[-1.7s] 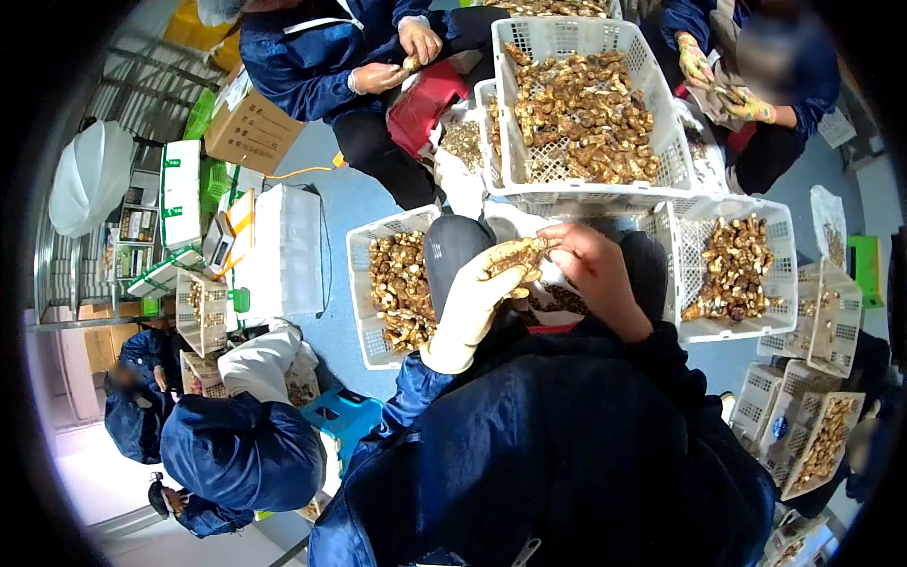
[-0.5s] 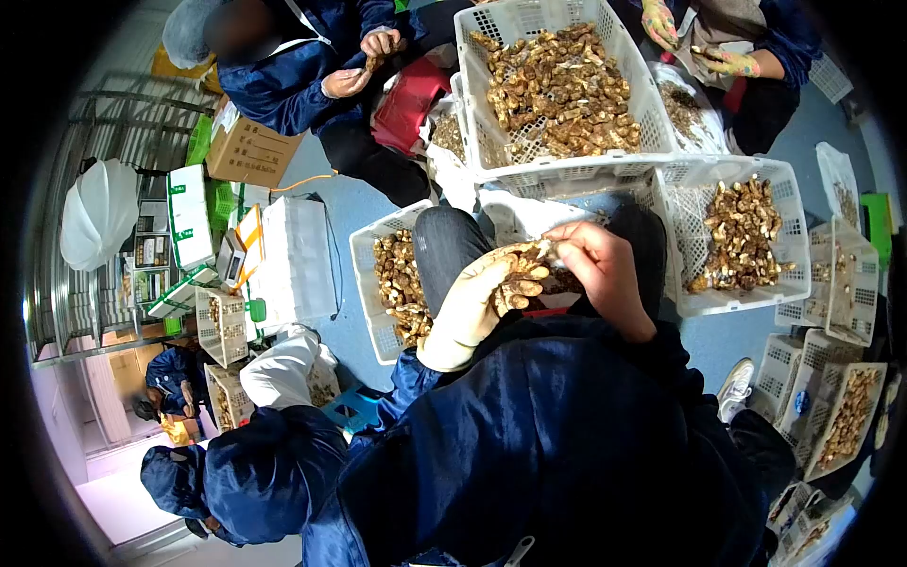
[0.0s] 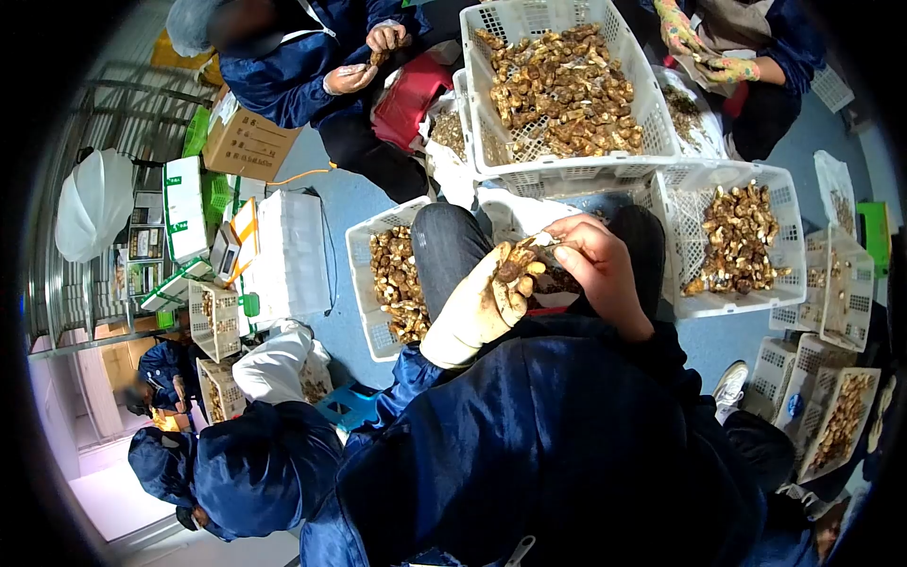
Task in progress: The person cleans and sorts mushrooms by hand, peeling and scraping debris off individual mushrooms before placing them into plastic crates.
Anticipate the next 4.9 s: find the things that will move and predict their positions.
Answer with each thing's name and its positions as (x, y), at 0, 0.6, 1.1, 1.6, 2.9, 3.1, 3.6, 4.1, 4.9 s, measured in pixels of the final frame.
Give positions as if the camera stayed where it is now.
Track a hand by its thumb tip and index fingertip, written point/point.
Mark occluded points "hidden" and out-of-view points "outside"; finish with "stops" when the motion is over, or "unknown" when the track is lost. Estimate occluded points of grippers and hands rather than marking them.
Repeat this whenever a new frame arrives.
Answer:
brown mushroom: (516, 264) (515, 264) (515, 265) (517, 267) (516, 263) (514, 262) (509, 258) (511, 272) (375, 256)
left hand: (492, 248)/(528, 249) (521, 269)/(530, 250) (524, 279)/(524, 254) (522, 282)/(518, 252) (504, 263)/(525, 249) (509, 262)/(523, 245) (518, 269)/(518, 243) (493, 256)/(520, 253) (352, 267)/(362, 248)
right hand: (565, 242)/(555, 239) (563, 249)/(553, 251) (559, 249)/(553, 249) (553, 241)/(556, 250) (548, 246)/(541, 243) (550, 244)/(542, 247) (551, 239)/(545, 246) (542, 240)/(541, 245) (590, 100)/(597, 97)

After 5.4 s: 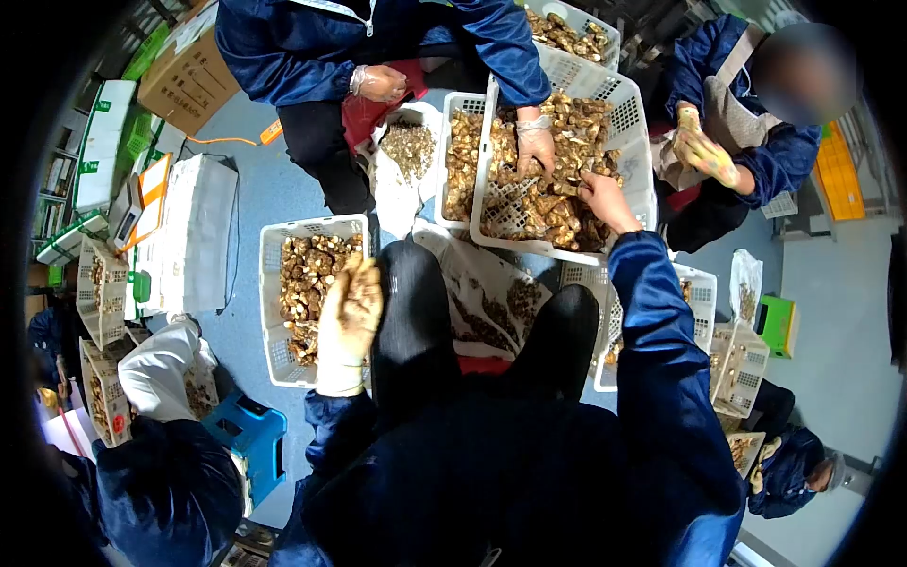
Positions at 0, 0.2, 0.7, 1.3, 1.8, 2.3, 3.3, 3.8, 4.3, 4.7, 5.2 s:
small metal scraping knife: hidden hidden (557, 324) (571, 362) (571, 357) (571, 367) (571, 374) (575, 363) (575, 368) (575, 373) (566, 381)
brown mushroom: (582, 190) (537, 259) (513, 346) (533, 365) (538, 370) (530, 362) (524, 369) (536, 373) (539, 378) (538, 381) (527, 385)
left hand: (341, 280)/(358, 258) (465, 280)/(481, 252) (509, 361)/(522, 325) (527, 357)/(544, 340) (533, 362)/(545, 346) (513, 353)/(535, 360) (514, 364)/(534, 357) (520, 371)/(539, 355) (527, 377)/(543, 354) (527, 384)/(543, 358) (538, 397)/(541, 349)
right hand: (580, 190)/(584, 186) (569, 258)/(569, 250) (564, 326)/(553, 319) (579, 370)/(578, 363) (579, 356)/(571, 351) (577, 374)/(575, 368) (581, 381)/(573, 372) (586, 366)/(571, 360) (583, 373)/(572, 373) (585, 374)/(570, 368) (578, 385)/(563, 383)

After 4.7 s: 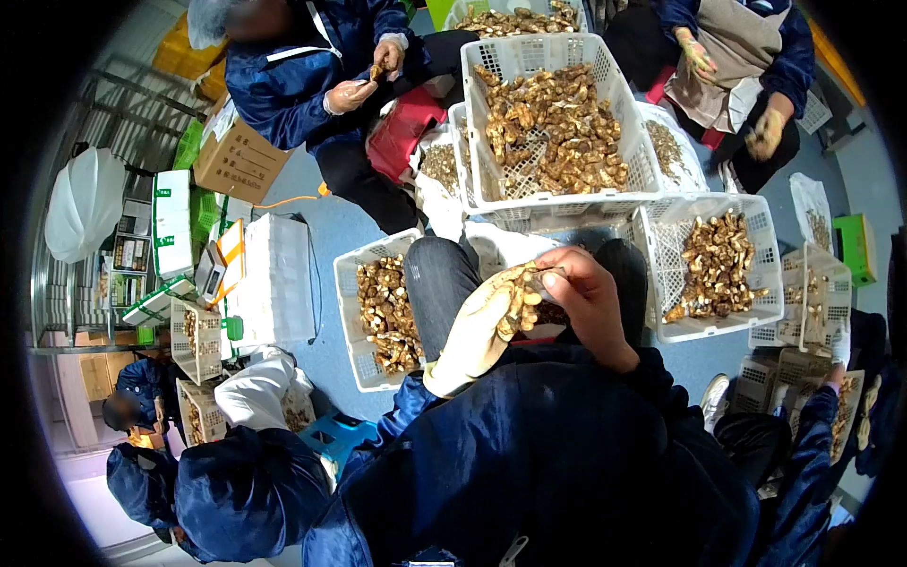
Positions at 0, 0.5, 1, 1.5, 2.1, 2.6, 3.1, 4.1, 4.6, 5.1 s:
small metal scraping knife: (546, 271) (541, 282) (536, 294) (532, 288) (541, 278) (536, 293) (541, 293) (552, 257) (516, 288) (521, 281)
brown mushroom: (520, 291) (505, 293) (508, 298) (509, 300) (515, 302) (512, 308) (505, 306) (491, 299) (495, 310) (497, 286)
left hand: (503, 290)/(524, 271) (514, 301)/(514, 260) (519, 309)/(513, 258) (519, 314)/(516, 262) (518, 320)/(526, 264) (520, 322)/(523, 264) (511, 314)/(513, 262) (494, 306)/(492, 246) (490, 291)/(517, 274) (504, 293)/(505, 267)
right hand: (554, 269)/(542, 269) (552, 282)/(541, 286) (545, 290)/(531, 281) (547, 287)/(533, 282) (547, 280)/(542, 289) (546, 291)/(533, 294) (546, 290)/(528, 296) (556, 257)/(552, 258) (531, 286)/(529, 286) (534, 283)/(533, 279)

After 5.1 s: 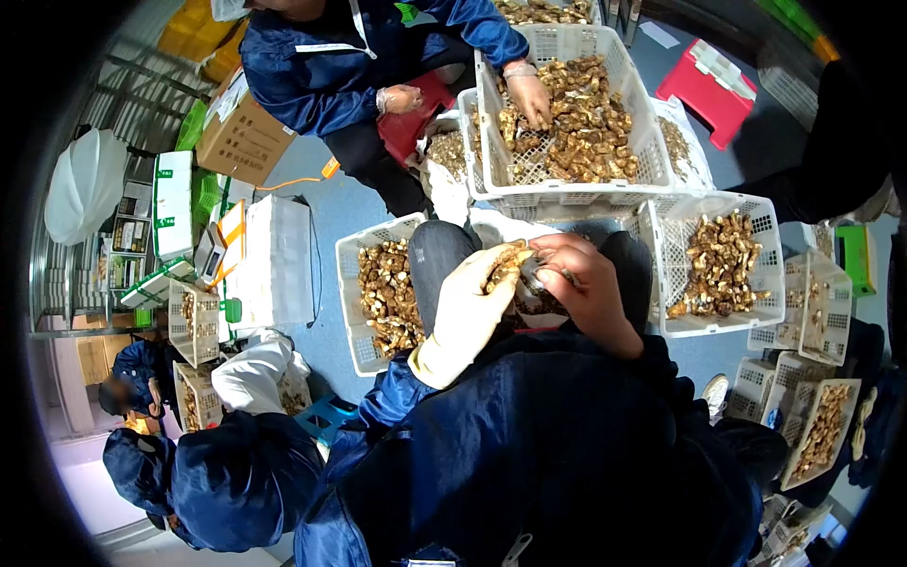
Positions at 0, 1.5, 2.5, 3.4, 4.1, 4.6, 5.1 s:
small metal scraping knife: (534, 265) hidden (524, 248) (530, 252) (529, 256) (533, 252) (526, 258)
brown mushroom: hidden (605, 159) (501, 254) (515, 269) (506, 280) stops
left hand: (515, 277)/(517, 251) (369, 270)/(366, 263) (496, 253)/(505, 232) (505, 262)/(521, 250) (488, 255)/(517, 260) (506, 275)/(519, 258) (497, 260)/(517, 263)
right hand: (548, 267)/(547, 263) (600, 146)/(602, 144) (531, 247)/(527, 238) (544, 255)/(539, 250) (539, 260)/(542, 262) stops

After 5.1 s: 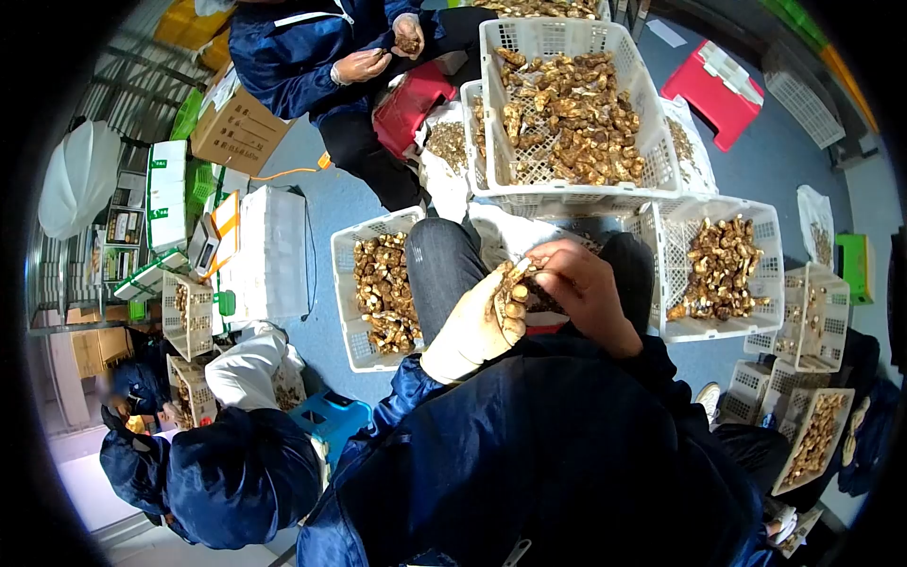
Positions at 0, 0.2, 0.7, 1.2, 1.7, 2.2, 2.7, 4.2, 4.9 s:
small metal scraping knife: (533, 268) (533, 265) (537, 262) (539, 264) (538, 266) (539, 264) (557, 264) hidden hidden
brown mushroom: (513, 285) (513, 286) (522, 278) (522, 277) (514, 275) (513, 279) (513, 293) (349, 267) hidden
brown mushroom: hidden hidden hidden hidden hidden hidden hidden (556, 159) (545, 219)
left hand: (501, 265)/(522, 270) (497, 267)/(520, 271) (506, 271)/(520, 253) (512, 278)/(521, 255) (518, 284)/(499, 237) (521, 287)/(506, 239) (518, 289)/(521, 250) (355, 266)/(345, 261) (487, 256)/(504, 232)
right hand: (545, 272)/(546, 271) (547, 269)/(544, 262) (544, 273)/(545, 271) (551, 262)/(542, 259) (546, 268)/(538, 264) (553, 263)/(541, 260) (564, 259)/(554, 266) (540, 142)/(544, 139) (549, 217)/(542, 215)

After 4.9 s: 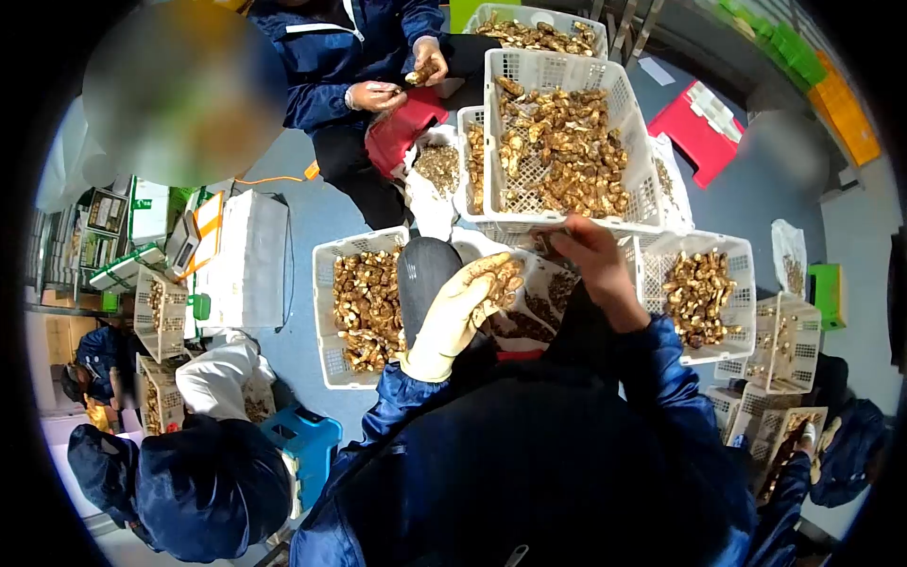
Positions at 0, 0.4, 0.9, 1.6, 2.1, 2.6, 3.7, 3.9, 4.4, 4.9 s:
small metal scraping knife: hidden (533, 271) (541, 288) (554, 284) (553, 285) (554, 283) (551, 297) (548, 303) (568, 291) (553, 296)
brown mushroom: (546, 247) (511, 288) (526, 301) (527, 306) (519, 303) (531, 298) (519, 308) (519, 313) (529, 321) (533, 320)
left hand: (490, 278)/(505, 257) (513, 298)/(513, 269) (530, 312)/(529, 276) (529, 306)/(534, 280) (495, 289)/(530, 287) (542, 307)/(544, 278) (492, 286)/(528, 302) (497, 289)/(531, 303) (505, 301)/(538, 314) (516, 301)/(548, 305)
right hand: (550, 245)/(543, 243) (552, 279)/(543, 272) (561, 283)/(553, 284) (566, 280)/(560, 285) (560, 285)/(551, 282) (567, 274)/(556, 276) (563, 300)/(557, 296) (564, 302)/(558, 294) (573, 287)/(567, 293) (563, 294)/(559, 294)

